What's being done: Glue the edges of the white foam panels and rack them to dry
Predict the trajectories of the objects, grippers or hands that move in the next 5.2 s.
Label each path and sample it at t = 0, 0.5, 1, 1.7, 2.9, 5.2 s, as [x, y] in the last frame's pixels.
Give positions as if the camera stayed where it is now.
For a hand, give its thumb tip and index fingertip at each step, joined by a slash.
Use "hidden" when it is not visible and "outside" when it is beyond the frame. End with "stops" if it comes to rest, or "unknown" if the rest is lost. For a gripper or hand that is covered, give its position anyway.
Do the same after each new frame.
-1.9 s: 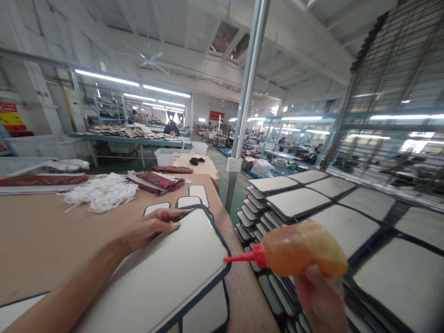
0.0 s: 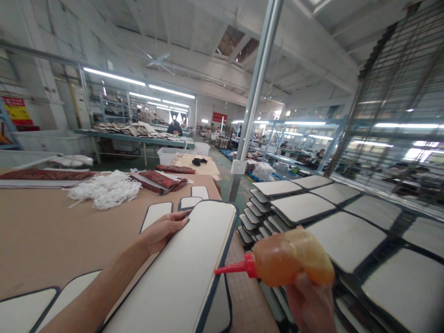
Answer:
amber glue bottle with red nozzle: [287, 258] [285, 263] [284, 273] [284, 286] [281, 294] [245, 273]
white foam panel with dark border: [184, 272] [179, 276] [178, 280] [175, 280] [178, 270] [221, 241]
left hand: [195, 223]/[198, 210] [196, 218]/[200, 208] [196, 213]/[202, 204] [196, 207]/[200, 200] [184, 197]/[188, 199] [169, 261]/[172, 258]
right hand: [299, 266]/[305, 232] [294, 275]/[297, 235] [296, 286]/[291, 240] [298, 302]/[284, 246] [287, 304]/[279, 251] [262, 269]/[245, 262]

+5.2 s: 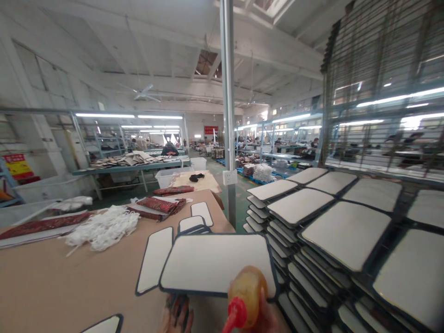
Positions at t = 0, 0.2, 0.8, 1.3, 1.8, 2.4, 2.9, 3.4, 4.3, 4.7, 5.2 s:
amber glue bottle with red nozzle: [246, 296] [251, 292] [237, 305] [275, 250] [269, 251] [272, 262] [274, 273] [276, 284] [289, 284] [294, 286] [293, 283]
white foam panel with dark border: [216, 264] [219, 263] [194, 283] [158, 307] outside outside outside outside [134, 321] [150, 307] [163, 304]
right hand: [262, 289]/[245, 283] [268, 287]/[249, 281] [255, 294]/[233, 310] [294, 247]/[287, 228] [279, 255]/[280, 232] [284, 271]/[280, 234] [289, 282]/[276, 238] [294, 300]/[277, 242] [300, 305]/[295, 243] [298, 296]/[314, 259] [294, 290]/[311, 261]

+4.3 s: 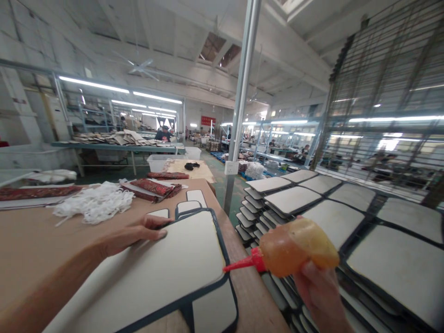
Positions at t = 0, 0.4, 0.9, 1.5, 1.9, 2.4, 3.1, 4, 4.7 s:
amber glue bottle with red nozzle: [293, 248] [297, 250] [295, 249] [288, 249] [282, 252] [278, 259] [272, 268] [266, 275] [261, 280]
white foam panel with dark border: [156, 273] [167, 265] [178, 264] [183, 264] [184, 265] [185, 266] [189, 257] [194, 246] [195, 238]
left hand: [170, 233]/[183, 224] [174, 230]/[183, 222] [184, 231]/[188, 225] [190, 229]/[193, 225] [192, 227]/[195, 224] [194, 221]/[196, 221] [199, 212]/[198, 212] [204, 204]/[199, 205] [195, 198]/[197, 201]
right hand: [305, 258]/[299, 221] [302, 255]/[314, 232] [298, 252]/[310, 234] [292, 254]/[305, 234] [287, 256]/[298, 232] [282, 265]/[294, 236] [272, 279]/[287, 240] [266, 288]/[280, 248] unknown

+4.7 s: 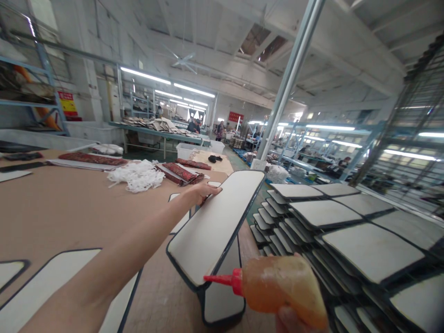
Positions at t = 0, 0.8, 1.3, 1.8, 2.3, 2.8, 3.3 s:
amber glue bottle with red nozzle: [285, 282] [277, 285] [306, 232] [298, 229] [299, 246] [291, 254] [290, 249]
white foam panel with dark border: [217, 225] [216, 225] [215, 245] [229, 241] [226, 236] stops
left hand: [223, 188]/[223, 191] [221, 188]/[221, 191] [234, 200]/[229, 200] [236, 219]/[239, 209] [227, 216]/[227, 202] [222, 215]/[221, 199] [224, 219]/[222, 203]

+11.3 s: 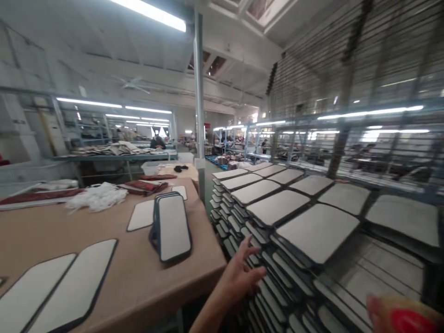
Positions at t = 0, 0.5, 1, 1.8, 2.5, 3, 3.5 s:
amber glue bottle with red nozzle: hidden hidden [215, 200] [207, 195] [197, 176] [203, 178] [204, 180]
white foam panel with dark border: [173, 227] [172, 225] [174, 221] [170, 221] [140, 182] [147, 198] [150, 177]
left hand: [263, 272]/[250, 236] [162, 228]/[157, 226] [166, 222]/[159, 220] [166, 230]/[157, 229] [157, 200]/[167, 200] [169, 195]/[170, 197] [166, 200]/[176, 206]

